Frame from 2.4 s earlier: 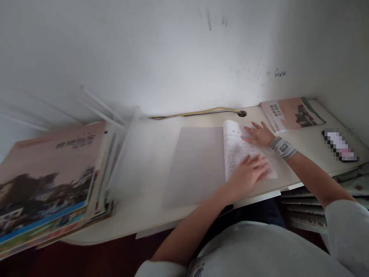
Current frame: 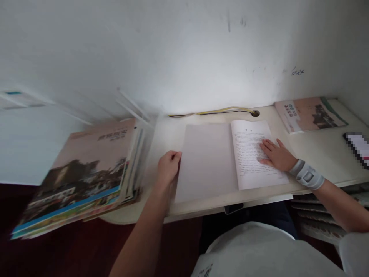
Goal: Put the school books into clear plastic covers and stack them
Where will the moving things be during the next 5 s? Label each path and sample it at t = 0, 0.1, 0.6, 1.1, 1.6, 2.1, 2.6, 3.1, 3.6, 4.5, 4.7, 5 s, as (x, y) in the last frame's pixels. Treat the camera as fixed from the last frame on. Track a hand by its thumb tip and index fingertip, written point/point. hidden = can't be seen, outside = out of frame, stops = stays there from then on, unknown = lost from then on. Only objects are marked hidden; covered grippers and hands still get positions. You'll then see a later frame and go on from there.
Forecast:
white and green calligraphy book: (235, 158) (235, 158) (235, 158) (235, 158) (235, 158) (235, 158) (235, 158) (235, 158) (244, 157) (226, 160) (220, 161) (220, 161)
clear plastic book cover: (208, 163) (208, 164) (210, 162) (210, 160) (211, 158) (210, 158) (210, 160) (217, 160) (217, 160) hidden hidden hidden
left hand: (182, 153)/(181, 158) (180, 155)/(180, 159) (181, 155)/(181, 160) (179, 157)/(178, 159) (182, 156)/(180, 157) (182, 157)/(180, 158) (180, 159)/(178, 158) (256, 145)/(247, 133) (261, 149)/(252, 133) (194, 160)/(193, 152) unknown
right hand: (261, 160)/(260, 145) (261, 161)/(260, 145) (259, 161)/(259, 145) (255, 166)/(256, 145) (259, 166)/(256, 145) (264, 175)/(254, 148) (268, 173)/(261, 147) (287, 147)/(285, 137) (286, 139)/(285, 128) (218, 161)/(216, 141) (207, 163)/(208, 144) (210, 162)/(212, 145)

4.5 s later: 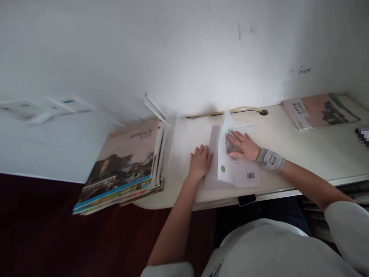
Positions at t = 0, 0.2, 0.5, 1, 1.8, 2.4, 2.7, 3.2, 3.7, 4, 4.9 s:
white and green calligraphy book: (238, 155) (231, 156) (231, 157) (226, 157) (235, 158) (287, 150) (275, 154) (277, 152) stops
right hand: (230, 155)/(228, 138) (221, 156)/(221, 140) (224, 156)/(224, 141) (227, 188)/(219, 167) (247, 136)/(236, 135) (305, 143)/(301, 137) (267, 157)/(265, 143) (253, 169)/(249, 153) (284, 151)/(288, 139) (293, 150)/(296, 141) (291, 148)/(285, 134)

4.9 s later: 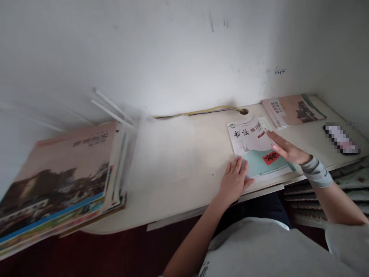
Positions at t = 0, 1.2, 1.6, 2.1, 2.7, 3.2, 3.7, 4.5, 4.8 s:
white and green calligraphy book: (258, 151) (261, 151) (255, 152) (253, 153) (254, 153) (251, 154) stops
clear plastic book cover: (212, 160) (212, 160) (205, 162) (204, 163) (206, 164) (203, 164) (200, 163) stops
left hand: (252, 178)/(247, 163) (247, 156)/(239, 145) (214, 171)/(203, 160) (202, 167)/(201, 158) (202, 164)/(204, 159) (207, 166)/(206, 159) (211, 168)/(208, 160) (207, 186)/(205, 191) (205, 189)/(204, 196)
right hand: (270, 148)/(264, 134) (252, 147)/(249, 126) (231, 160)/(227, 144) (230, 158)/(228, 145) (231, 158)/(230, 145) (221, 155)/(219, 142) (235, 189)/(226, 189) (223, 191)/(215, 185) (221, 189)/(216, 181)

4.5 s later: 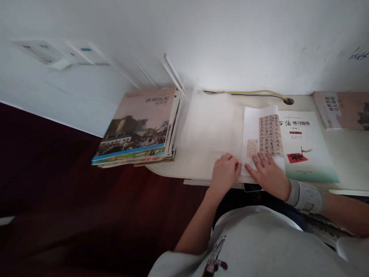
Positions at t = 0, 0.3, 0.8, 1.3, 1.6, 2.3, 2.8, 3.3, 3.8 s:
left hand: (238, 164)/(236, 168) (237, 166)/(236, 171) (239, 162)/(237, 168) (239, 166)/(239, 172) (239, 164)/(238, 170) (240, 163)/(238, 166) (268, 175)/(274, 162) (262, 174)/(267, 163) (260, 177)/(264, 166)
right hand: (253, 173)/(245, 166) (251, 170)/(247, 162) (249, 178)/(243, 168) (249, 185)/(239, 171) (249, 187)/(238, 170) (265, 133)/(258, 125) (266, 115)/(268, 103) (262, 124)/(261, 110) (261, 127)/(257, 114)

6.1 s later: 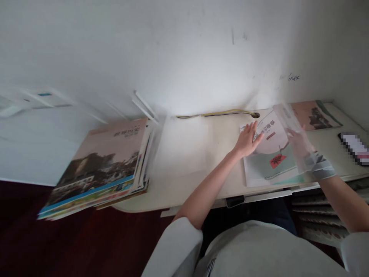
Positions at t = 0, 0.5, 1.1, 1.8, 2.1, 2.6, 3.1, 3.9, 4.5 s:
white and green calligraphy book: (271, 152) (269, 154) (256, 161) (255, 164) (251, 163) (253, 159) stops
clear plastic book cover: (288, 146) (272, 154) (258, 162) (257, 164) (253, 164) (254, 159) stops
left hand: (264, 135)/(258, 122) (279, 149)/(274, 135) (232, 151)/(223, 155) (230, 135)/(227, 138) (223, 137)/(223, 139) (265, 160)/(261, 143) unknown
right hand: (295, 134)/(279, 125) (289, 146)/(289, 126) (272, 153)/(274, 138) (285, 140)/(287, 142) (280, 135)/(280, 134) (276, 130)/(276, 130) (242, 168)/(241, 150) (237, 169)/(240, 151) (274, 165)/(275, 149)

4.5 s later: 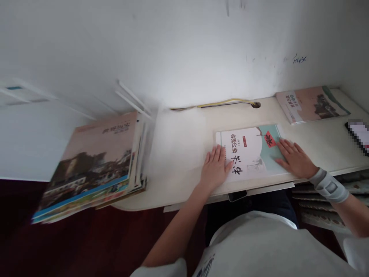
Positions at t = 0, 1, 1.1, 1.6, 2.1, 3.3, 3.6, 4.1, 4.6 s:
white and green calligraphy book: (251, 153) (256, 153) (255, 152) (255, 153) (254, 151) (253, 153) (253, 154) (252, 160) (266, 173)
clear plastic book cover: (253, 153) (257, 153) (257, 152) (256, 153) (256, 154) (254, 155) (254, 155) (253, 161) (268, 173)
left hand: (233, 161)/(226, 147) (222, 133)/(218, 129) (219, 131)/(216, 127) (219, 128)/(213, 124) (235, 127)/(235, 122) (227, 129)/(227, 132) (228, 131)/(227, 132) (248, 145)/(247, 138) (246, 147)/(244, 148)
right hand: (276, 158)/(277, 141) (266, 131)/(268, 126) (267, 128)/(269, 125) (259, 129)/(256, 125) (258, 122)/(258, 127) (256, 128)/(255, 129) (255, 130)/(254, 129) (258, 136)/(254, 131) (285, 186)/(276, 189)

